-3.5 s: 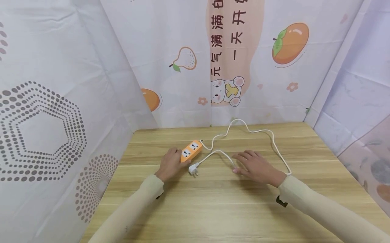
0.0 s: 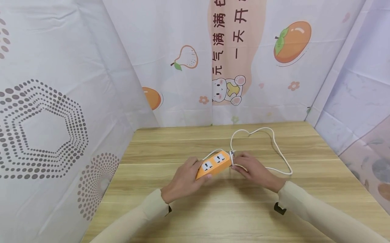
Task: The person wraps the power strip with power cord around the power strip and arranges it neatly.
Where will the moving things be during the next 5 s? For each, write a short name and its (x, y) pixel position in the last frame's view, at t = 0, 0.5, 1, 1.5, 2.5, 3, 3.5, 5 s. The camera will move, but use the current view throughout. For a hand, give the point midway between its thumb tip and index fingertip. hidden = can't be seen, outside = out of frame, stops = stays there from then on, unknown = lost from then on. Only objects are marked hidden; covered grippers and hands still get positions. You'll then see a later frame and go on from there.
orange power strip with white cord: (212, 165) (214, 173) (219, 182) (216, 176) (210, 166) (208, 161) (207, 161) (216, 182)
left hand: (207, 173) (210, 177) (213, 188) (211, 181) (205, 172) (203, 169) (203, 168) (211, 188)
right hand: (231, 169) (231, 172) (229, 168) (225, 165) (226, 163) (227, 164) stops

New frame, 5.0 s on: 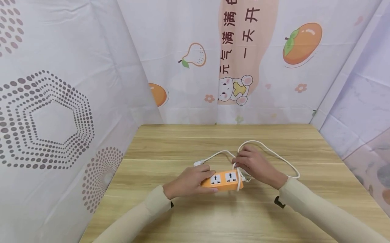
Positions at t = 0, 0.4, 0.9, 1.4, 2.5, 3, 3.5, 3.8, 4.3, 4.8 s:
orange power strip with white cord: (221, 181) (220, 178) (218, 175) (217, 172) (209, 160) (210, 161) (211, 167) (214, 171) (216, 179) (221, 189)
left hand: (215, 186) (214, 184) (213, 180) (211, 178) (206, 166) (208, 167) (208, 172) (212, 177) (214, 185) (216, 196)

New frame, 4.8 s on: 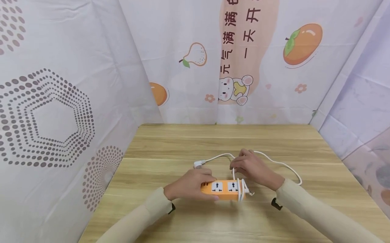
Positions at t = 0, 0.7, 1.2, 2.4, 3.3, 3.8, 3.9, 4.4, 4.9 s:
orange power strip with white cord: (221, 189) (220, 187) (219, 178) (216, 171) (211, 164) (208, 161) (208, 161) (210, 162) (215, 171)
left hand: (216, 196) (212, 195) (213, 187) (210, 178) (206, 171) (205, 167) (204, 167) (208, 166) (214, 177)

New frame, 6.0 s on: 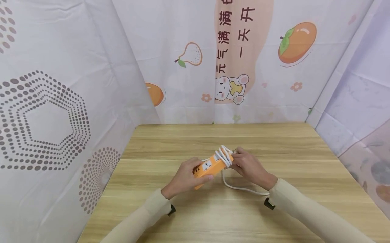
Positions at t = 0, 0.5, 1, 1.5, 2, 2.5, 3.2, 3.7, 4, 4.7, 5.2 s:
orange power strip with white cord: (211, 167) (215, 173) (219, 183) (219, 186) (218, 179) (217, 175) (211, 166) (212, 164) (212, 163) (208, 158) (208, 158)
left hand: (209, 175) (214, 180) (214, 190) (212, 192) (213, 183) (211, 180) (205, 174) (205, 172) (205, 171) (204, 166) (206, 165)

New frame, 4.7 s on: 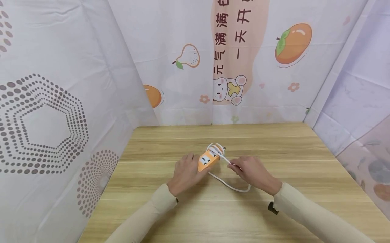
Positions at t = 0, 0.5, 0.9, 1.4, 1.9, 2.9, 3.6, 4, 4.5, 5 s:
orange power strip with white cord: (207, 159) (207, 159) (210, 162) (215, 169) (223, 182) (225, 193) (224, 194) (222, 188) (221, 185) (212, 174)
left hand: (203, 167) (205, 166) (209, 168) (215, 173) (222, 189) (218, 200) (217, 199) (216, 195) (215, 190) (208, 179)
right hand: (229, 170) (231, 174) (229, 175) (228, 178) (230, 177) (230, 179) (230, 178) (230, 175) (231, 174) (228, 171)

